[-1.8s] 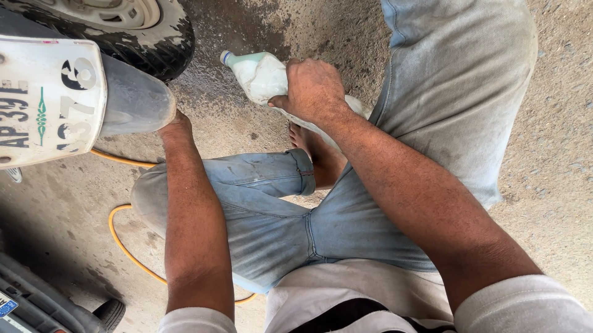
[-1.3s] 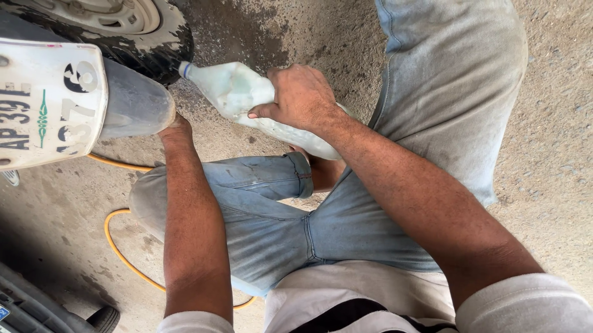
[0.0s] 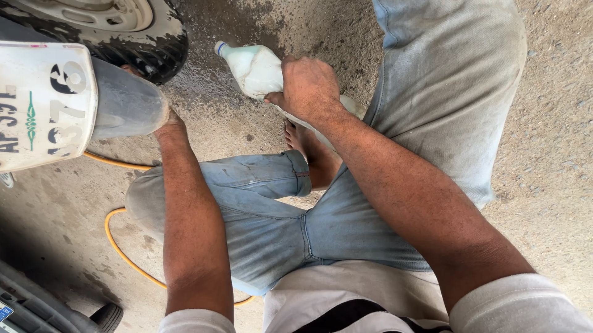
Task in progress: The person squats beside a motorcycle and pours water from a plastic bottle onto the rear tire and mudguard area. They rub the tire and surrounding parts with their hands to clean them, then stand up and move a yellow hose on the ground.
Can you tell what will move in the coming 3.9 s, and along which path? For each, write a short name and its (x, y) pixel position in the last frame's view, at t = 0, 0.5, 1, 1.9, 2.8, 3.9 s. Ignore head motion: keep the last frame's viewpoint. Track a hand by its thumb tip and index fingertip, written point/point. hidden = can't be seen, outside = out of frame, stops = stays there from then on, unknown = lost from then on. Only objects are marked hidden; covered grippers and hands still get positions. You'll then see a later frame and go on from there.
left hand: (157, 82)/(121, 77) (162, 81)/(124, 79) (181, 65)/(145, 72) (162, 68)/(139, 69) (141, 79)/(133, 71) (155, 89)/(135, 74)

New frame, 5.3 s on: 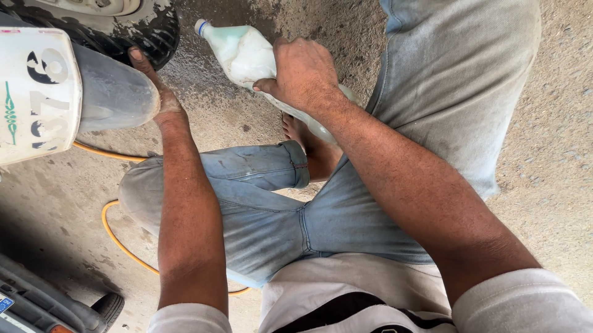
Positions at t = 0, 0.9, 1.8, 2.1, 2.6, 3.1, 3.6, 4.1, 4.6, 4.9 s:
white plastic bottle: (273, 72) (286, 71) (277, 84) (279, 69) (279, 70) (280, 72) (263, 80) (266, 85) (275, 74) (275, 76)
motorcycle rear wheel with black tire: (98, 14) (98, 8) (88, 2) (83, 3) (87, 4) (89, 6) outside (88, 6) (90, 9) (87, 14)
left hand: (139, 60)/(127, 61) (139, 68)/(121, 50) (141, 87)/(124, 76) (135, 81)/(127, 75) (140, 83)/(118, 73) (138, 81)/(119, 73) (144, 78)/(130, 75) (142, 78)/(135, 72) (135, 81)/(127, 76) (137, 81)/(122, 70)
right hand: (254, 91)/(283, 59) (262, 83)/(299, 54) (252, 99)/(283, 60) (257, 84)/(291, 48) (254, 83)/(291, 48) (257, 83)/(292, 49) (244, 92)/(276, 65) (241, 100)/(275, 70) (252, 90)/(283, 50) (251, 88)/(286, 49)

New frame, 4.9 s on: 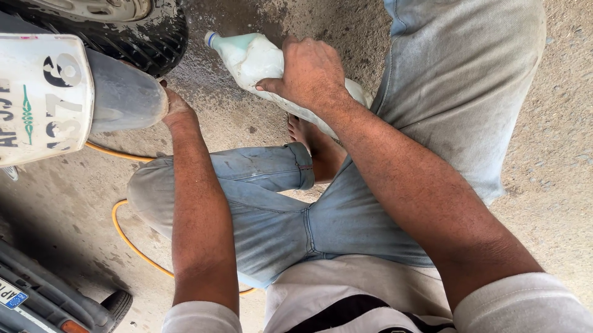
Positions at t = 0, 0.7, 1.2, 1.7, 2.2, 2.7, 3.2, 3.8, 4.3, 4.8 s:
white plastic bottle: (283, 79) (284, 78) (282, 75) (286, 77) (284, 75) (281, 74) (282, 76) (264, 83) (278, 75) (279, 73)
motorcycle rear wheel with black tire: (104, 17) (105, 18) (104, 17) (110, 12) (108, 14) (111, 16) (112, 20) (111, 19) (110, 19) (121, 18)
left hand: (149, 82)/(135, 71) (152, 80)/(142, 68) (148, 66)/(135, 70) (146, 65)/(127, 64) (158, 74)/(137, 63) (152, 81)/(143, 75) (149, 79)/(145, 76) (152, 82)/(142, 77) (151, 81)/(146, 74) (163, 86)/(145, 75)
right hand: (259, 90)/(294, 52) (261, 91)/(295, 53) (258, 89)/(290, 54) (263, 91)/(297, 58) (259, 89)/(293, 52) (257, 88)/(293, 50) (258, 88)/(295, 51) (244, 89)/(275, 66) (257, 89)/(287, 56) (258, 64)/(292, 41)

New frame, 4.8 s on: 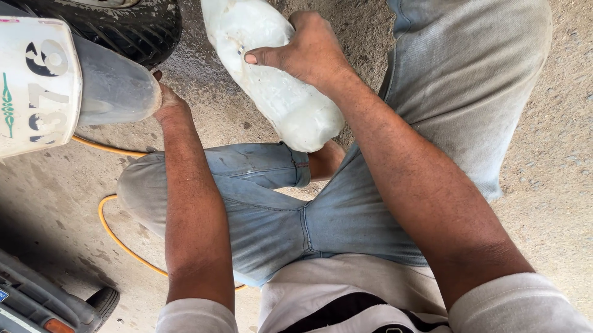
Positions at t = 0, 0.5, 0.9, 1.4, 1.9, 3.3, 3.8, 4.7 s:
white plastic bottle: (271, 70) (283, 17) (280, 70) (298, 62) (283, 61) (270, 12) (279, 15) (287, 15)
motorcycle rear wheel with black tire: (102, 11) (115, 6) (107, 11) (123, 12) (112, 6) (118, 13) (115, 16) (120, 16)
left hand: (149, 82)/(130, 71) (161, 75)/(150, 72) (159, 72)/(147, 71) (147, 68)/(135, 69) (156, 67)/(146, 70) (154, 79)/(150, 83) (152, 78)/(149, 82) (145, 74)/(143, 78)
right hand: (249, 61)/(284, 38) outside (252, 79)/(295, 46) (259, 73)/(297, 42) (246, 79)/(286, 37) (243, 40)/outside (246, 40)/outside (255, 39)/outside

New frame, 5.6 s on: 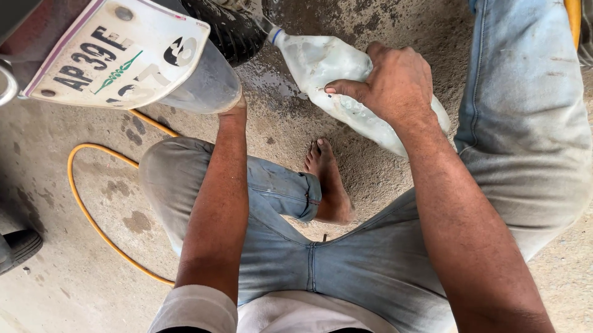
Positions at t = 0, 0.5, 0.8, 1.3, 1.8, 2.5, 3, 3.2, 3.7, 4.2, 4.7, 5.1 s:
white plastic bottle: (359, 88) (365, 92) (368, 88) (370, 92) (366, 90) (367, 91) (367, 90) (367, 90) (367, 90) (348, 99) (349, 95) (350, 92)
motorcycle rear wheel with black tire: (222, 14) (225, 12) outside (222, 3) (217, 6) (220, 16) (220, 16) (220, 17) (220, 13) (219, 14) (225, 19) (224, 20)
left hand: (216, 64)/(209, 64) (216, 63)/(210, 63) (213, 63)/(207, 64) (215, 63)/(209, 65) (210, 61)/(203, 61) (201, 54)/(194, 53) (203, 55)/(195, 55) (202, 51)/(195, 52) (210, 58)/(203, 59) (214, 49)/(205, 50) (226, 49)/(210, 46) (227, 49)/(210, 47)
right hand: (331, 98)/(371, 70) (334, 102)/(377, 75) (334, 95)/(382, 70) (336, 95)/(382, 69) (336, 94)/(380, 69) (336, 96)/(382, 67) (337, 94)/(380, 67) (336, 95)/(381, 68) (336, 90)/(381, 68) (319, 96)/(354, 71) (317, 93)/(358, 68) (319, 89)/(360, 65)

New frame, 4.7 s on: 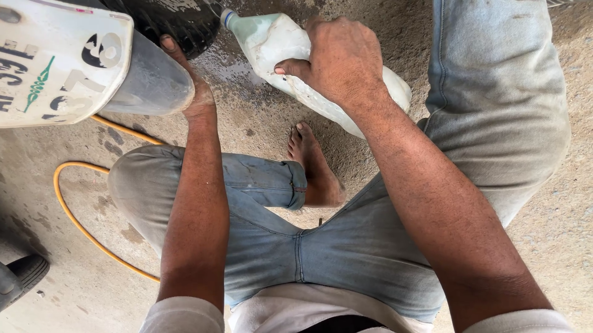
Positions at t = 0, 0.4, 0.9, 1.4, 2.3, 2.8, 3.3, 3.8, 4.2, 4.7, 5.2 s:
white plastic bottle: (313, 71) (313, 68) (314, 66) (317, 64) (324, 64) (312, 95) (275, 147) (264, 136) (268, 136) (250, 118) (256, 114)
motorcycle rear wheel with black tire: (163, 11) (163, 12) (160, 13) (137, 9) (152, 16) outside outside stops
left hand: (174, 46)/(159, 44) (176, 45)/(159, 46) (179, 42)/(163, 47) (206, 43)/(163, 46) (207, 54)/(188, 47) (259, 69)/(260, 81) (226, 94)/(258, 99) (204, 79)/(243, 97) (223, 89)/(245, 95) (219, 97)/(222, 76) (234, 98)/(233, 84)
right hand: (278, 76)/(316, 40) (279, 72)/(319, 36) (281, 74)/(319, 36) (288, 70)/(319, 27) (293, 70)/(329, 31) (276, 84)/(319, 72) (247, 134)/(276, 128) (224, 136)/(254, 123) (223, 112)/(254, 110) (228, 105)/(251, 85) (232, 108)/(259, 93)

